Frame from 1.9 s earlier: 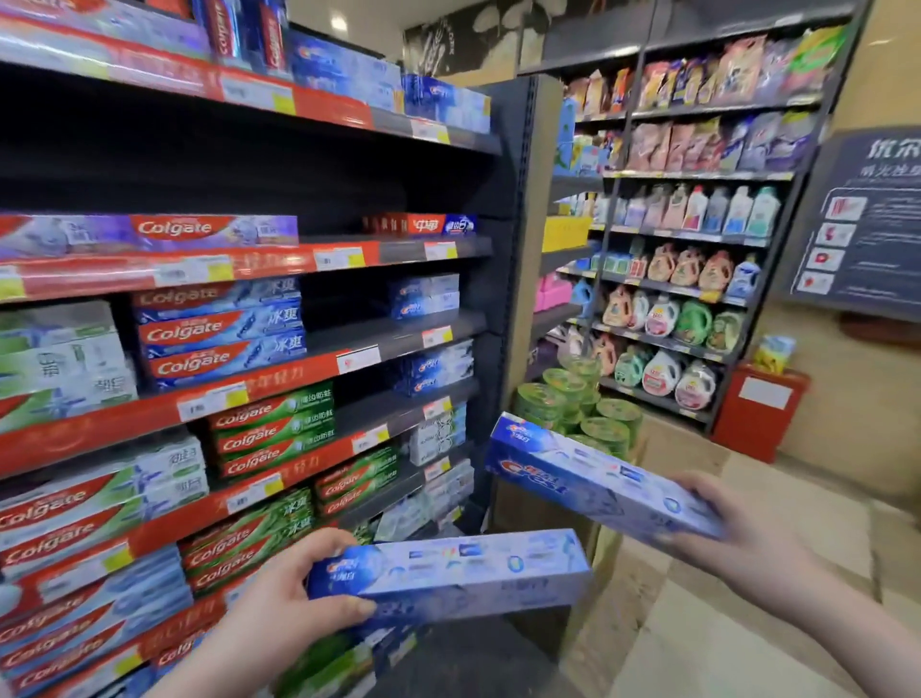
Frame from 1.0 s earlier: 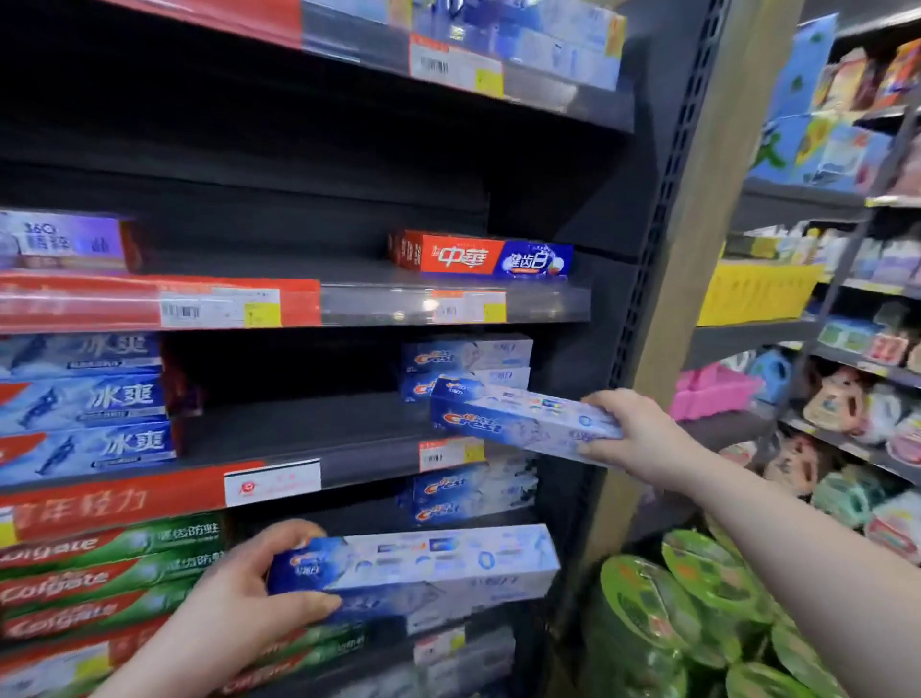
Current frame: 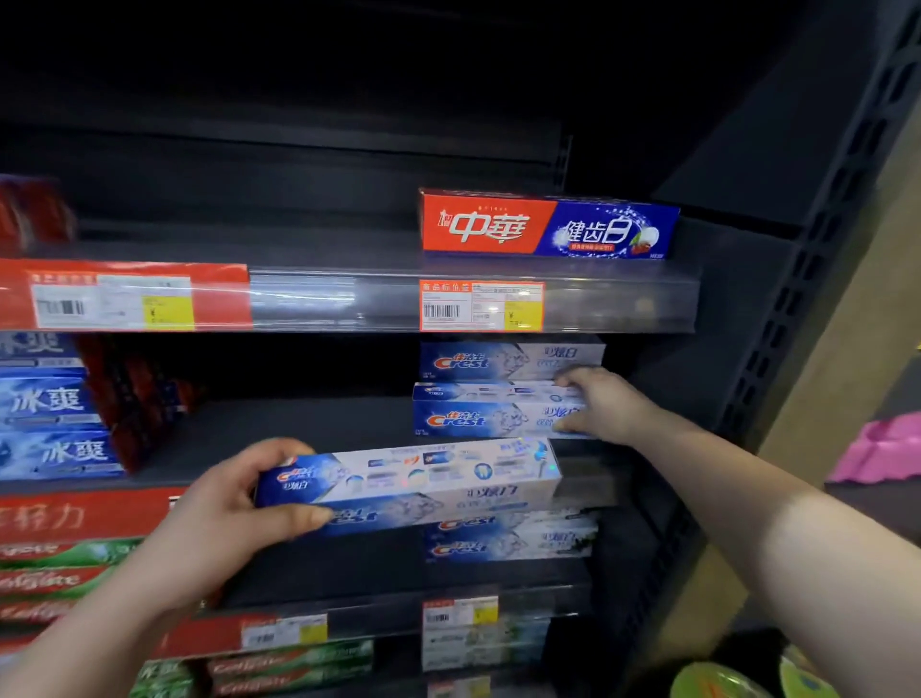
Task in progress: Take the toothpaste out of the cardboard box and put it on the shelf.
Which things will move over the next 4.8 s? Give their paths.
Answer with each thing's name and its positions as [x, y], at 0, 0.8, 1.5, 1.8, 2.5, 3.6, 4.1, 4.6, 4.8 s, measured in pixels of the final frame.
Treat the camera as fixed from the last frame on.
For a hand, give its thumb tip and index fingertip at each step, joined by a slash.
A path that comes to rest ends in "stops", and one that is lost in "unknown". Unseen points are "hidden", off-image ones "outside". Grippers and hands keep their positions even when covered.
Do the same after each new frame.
blue and white Crest toothpaste box: [499, 410] [511, 390] stops
blue and white Crest toothpaste box: [410, 486] [510, 420] [520, 433] stops
left hand: [348, 520]/[332, 472] [454, 435]/[439, 394] [462, 432]/[437, 365] [454, 444]/[415, 357] [424, 444]/[410, 408] [421, 442]/[415, 417] [433, 442]/[417, 419] [434, 432]/[434, 418] [432, 437]/[428, 422]
right hand: [551, 428]/[555, 383] [624, 389]/[590, 361] [614, 400]/[579, 373] [616, 396]/[581, 371] [604, 399]/[573, 368] [600, 397]/[574, 368] [578, 435]/[590, 391] stops

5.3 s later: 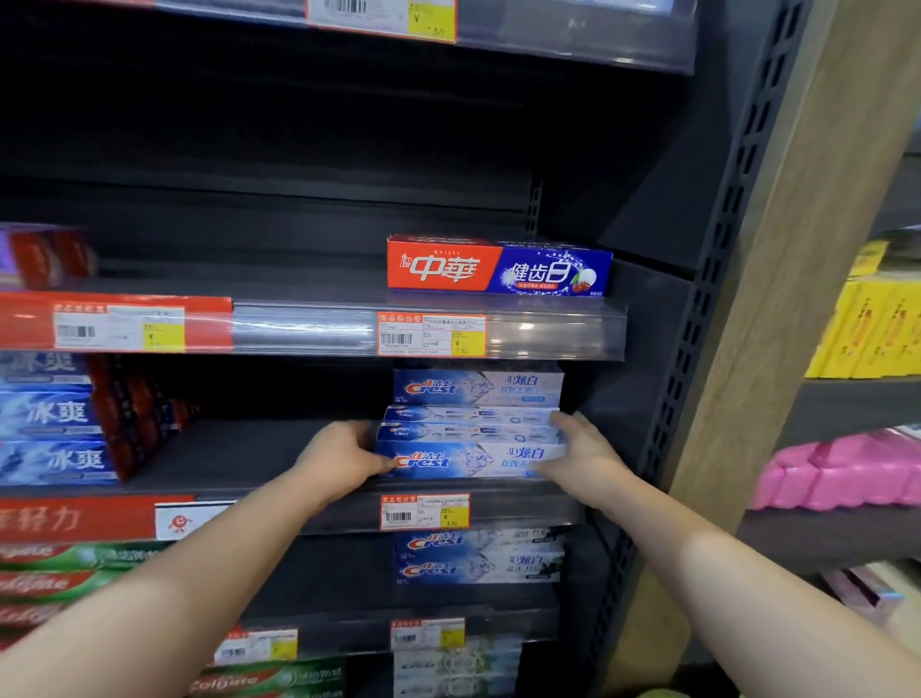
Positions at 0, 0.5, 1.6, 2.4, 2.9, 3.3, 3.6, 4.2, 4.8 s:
left hand: [398, 459]/[388, 431] [179, 643]/[154, 605] unknown
right hand: [531, 465]/[548, 410] [399, 524]/[390, 477] unknown

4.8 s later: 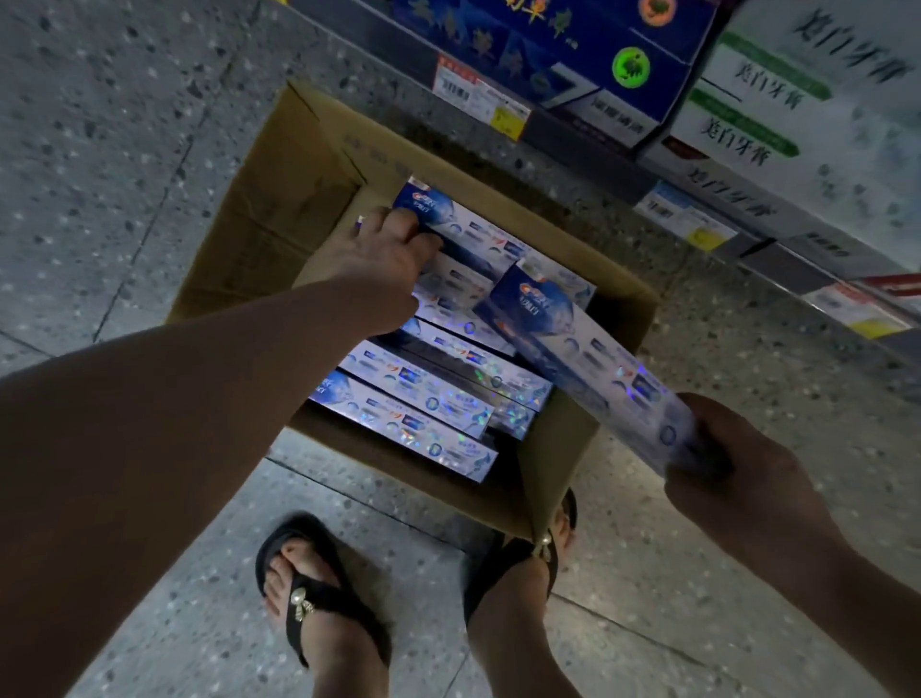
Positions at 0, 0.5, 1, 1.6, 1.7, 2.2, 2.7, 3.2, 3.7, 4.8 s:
blue and white Crest toothpaste box: [597, 371] [734, 311] hidden hidden hidden hidden hidden hidden hidden hidden
blue and white Crest toothpaste box: [458, 295] [464, 353] hidden hidden hidden hidden hidden hidden hidden hidden
left hand: [417, 294]/[435, 230] [370, 368]/[392, 295] unknown
right hand: [673, 477]/[639, 409] [761, 470]/[733, 383] unknown

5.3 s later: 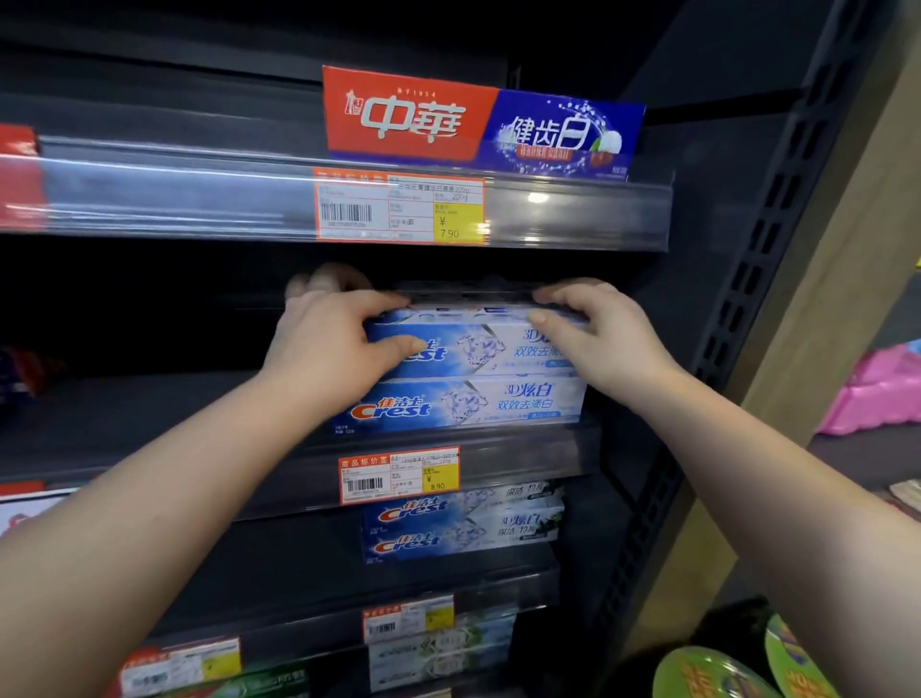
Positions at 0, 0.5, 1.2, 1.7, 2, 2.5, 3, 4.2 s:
blue and white Crest toothpaste box: [463, 343] [463, 348] [442, 345] hidden hidden hidden hidden hidden
left hand: [420, 334]/[403, 286] [398, 344]/[392, 294] [314, 401]/[269, 320] outside unknown
right hand: [530, 310]/[532, 287] [519, 311]/[522, 300] [480, 326]/[478, 305] outside unknown

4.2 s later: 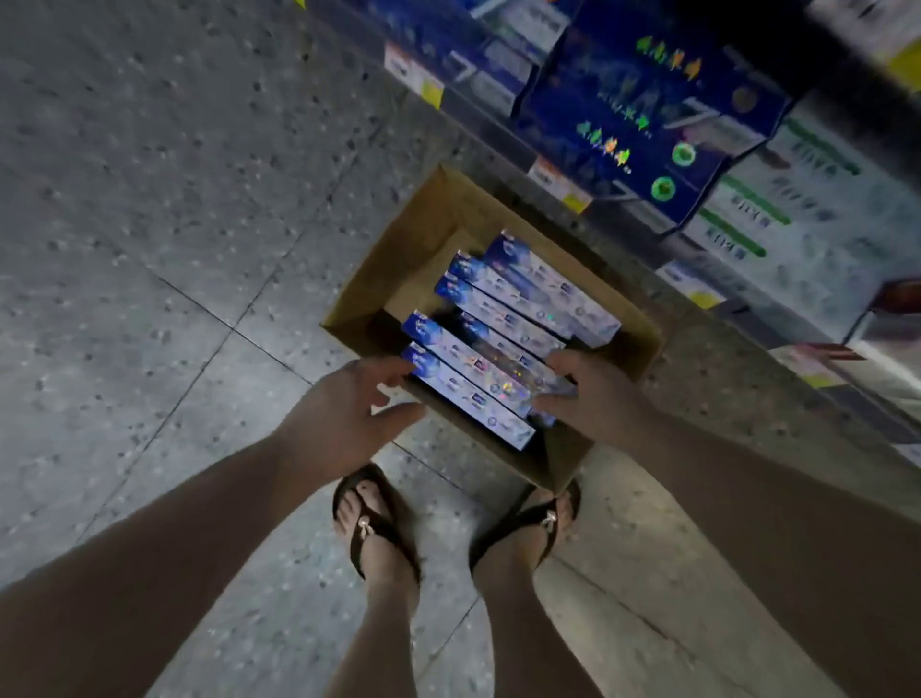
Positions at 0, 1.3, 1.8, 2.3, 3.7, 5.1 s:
blue and white Crest toothpaste box: [469, 361] [535, 325] [536, 326] [853, 260] hidden hidden
blue and white Crest toothpaste box: [468, 396] [478, 405] [484, 398] [607, 491] hidden hidden
left hand: [426, 403]/[418, 356] [446, 385]/[455, 356] [439, 374]/[458, 349] [484, 474]/[530, 389] unknown
right hand: [527, 394]/[541, 354] [568, 376]/[575, 350] [569, 377]/[570, 346] [776, 401]/[790, 342] unknown

